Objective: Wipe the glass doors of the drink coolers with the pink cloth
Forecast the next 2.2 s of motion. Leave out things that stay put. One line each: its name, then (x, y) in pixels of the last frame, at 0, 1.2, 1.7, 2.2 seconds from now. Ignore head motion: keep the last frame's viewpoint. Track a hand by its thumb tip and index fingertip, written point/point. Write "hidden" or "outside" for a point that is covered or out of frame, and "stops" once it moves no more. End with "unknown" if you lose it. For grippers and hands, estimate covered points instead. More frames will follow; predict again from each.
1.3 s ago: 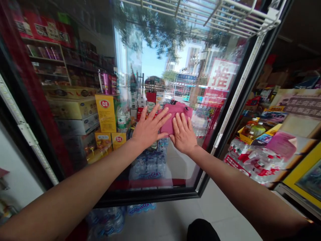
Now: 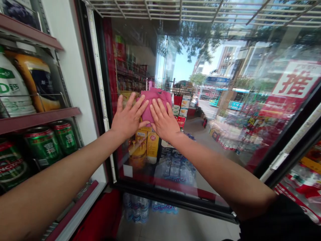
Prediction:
pink cloth: (155, 106) (120, 107) (129, 121) (161, 133)
left hand: (149, 121)/(149, 100) (114, 124)/(115, 106) (127, 135)/(125, 120) (157, 145)/(158, 131)
right hand: (151, 124)/(149, 105) (115, 124)/(111, 110) (132, 137)/(124, 125) (166, 149)/(158, 137)

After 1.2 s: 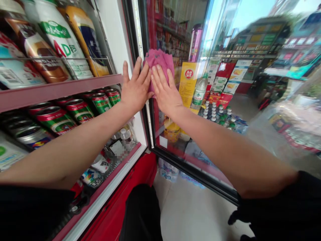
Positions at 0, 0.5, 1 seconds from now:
pink cloth: (159, 70) (168, 89) (208, 108)
left hand: (152, 93)/(153, 69) (165, 106)/(164, 87) (199, 123)/(204, 105)
right hand: (154, 93)/(149, 75) (170, 110)/(162, 95) (212, 129)/(203, 112)

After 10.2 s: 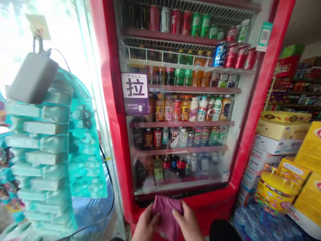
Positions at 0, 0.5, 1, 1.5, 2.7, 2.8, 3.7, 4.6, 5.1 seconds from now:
pink cloth: (168, 214) (150, 148) (150, 136) (149, 132) (169, 122) (173, 122) (151, 124) (189, 125) (188, 127)
right hand: (172, 206)/(173, 203) (157, 144)/(157, 143) (157, 129)/(158, 129) (151, 139)/(146, 130) (166, 134)/(166, 122) (170, 134)/(170, 122) (145, 133)/(143, 122) (182, 133)/(185, 120) (175, 134)/(183, 121)

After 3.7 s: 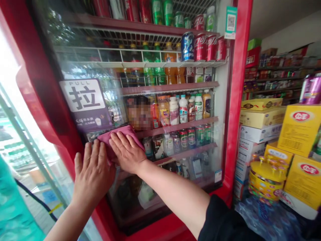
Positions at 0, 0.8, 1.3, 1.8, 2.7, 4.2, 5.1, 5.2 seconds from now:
pink cloth: (119, 142) (171, 131) (169, 136) (157, 134) (198, 125) (180, 134) (213, 120) (200, 117)
left hand: (114, 162)/(104, 142) (169, 154)/(165, 144) unknown
right hand: (113, 155)/(108, 140) (164, 143)/(165, 127) (156, 145)/(161, 129) (148, 150)/(146, 134) (186, 133)/(190, 119) (172, 144)/(174, 129) (202, 121)/(215, 111) (188, 121)/(199, 108)

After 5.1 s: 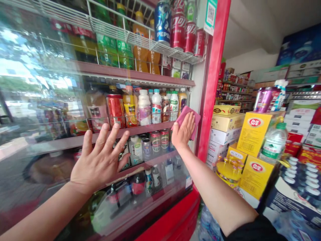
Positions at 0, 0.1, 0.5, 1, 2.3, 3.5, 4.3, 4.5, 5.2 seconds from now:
pink cloth: (188, 123) (174, 119) (144, 119) (197, 112) (53, 84) outside (172, 142) (152, 150) (166, 139)
left hand: (132, 157)/(130, 133) (131, 157)/(129, 132) (131, 157)/(126, 131) (121, 153)/(110, 126) (10, 202)/outside outside (110, 189)/(79, 169) (112, 189)/(81, 168) (126, 186)/(102, 162)
right hand: (177, 123)/(190, 112) (160, 122)/(173, 108) (134, 138)/(131, 117) (186, 112)/(198, 103) (17, 113)/(10, 66) outside (159, 147)/(173, 132) (135, 161)/(144, 142) (152, 151)/(155, 135)

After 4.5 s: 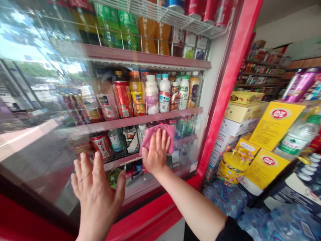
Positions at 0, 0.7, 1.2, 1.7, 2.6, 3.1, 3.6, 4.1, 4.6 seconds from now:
pink cloth: (159, 139) (173, 128) (180, 128) (183, 127) (195, 130) (131, 145) (167, 140) (127, 148) (64, 168)
left hand: (124, 170)/(96, 152) (136, 169)/(113, 149) (147, 165)/(130, 143) (154, 161)/(143, 139) (146, 166)/(132, 146) (132, 170)/(116, 151) (111, 184)/(89, 169) (87, 191)/(59, 179) (62, 206)/(21, 196)
right hand: (143, 147)/(152, 131) (159, 139)/(162, 124) (167, 132)/(179, 119) (170, 139)/(172, 124) (187, 129)/(202, 123) (114, 158)/(120, 141) (154, 144)/(169, 131) (109, 157)/(121, 140) (49, 193)/(24, 182)

